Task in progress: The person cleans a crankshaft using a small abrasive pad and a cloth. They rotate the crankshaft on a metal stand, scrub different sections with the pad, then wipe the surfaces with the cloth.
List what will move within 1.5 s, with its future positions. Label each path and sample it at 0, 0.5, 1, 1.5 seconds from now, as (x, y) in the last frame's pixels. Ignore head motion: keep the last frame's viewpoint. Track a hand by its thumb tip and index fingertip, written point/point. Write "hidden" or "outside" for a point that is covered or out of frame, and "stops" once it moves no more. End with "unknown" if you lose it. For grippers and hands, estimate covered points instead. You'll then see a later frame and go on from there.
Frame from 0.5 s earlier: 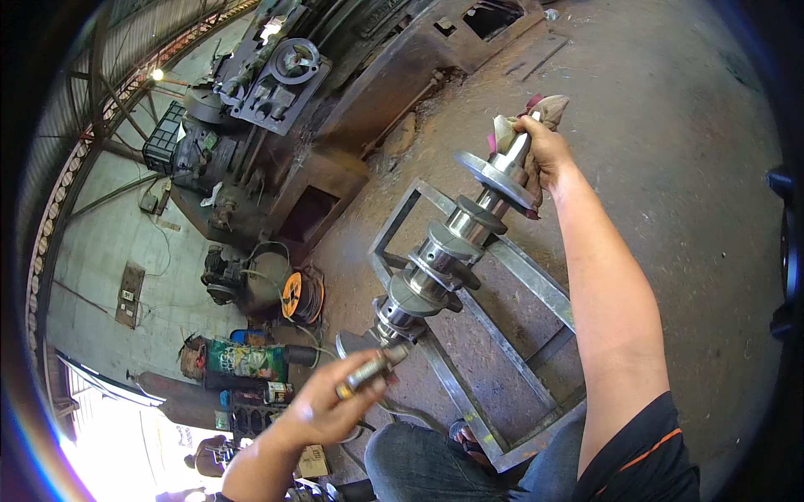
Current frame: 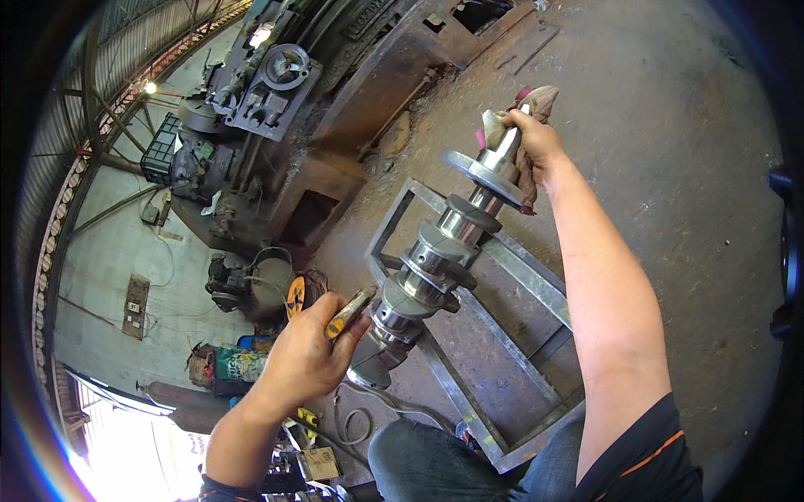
steel crankshaft: (433, 261) (434, 256) (435, 250) (441, 247)
metal air blow gun with yellow grip: (350, 312) (379, 295) (402, 208) (417, 131)
left hand: (371, 335)/(358, 326) (388, 302)/(372, 303) (427, 224)/(407, 238) (449, 152)/(415, 187)

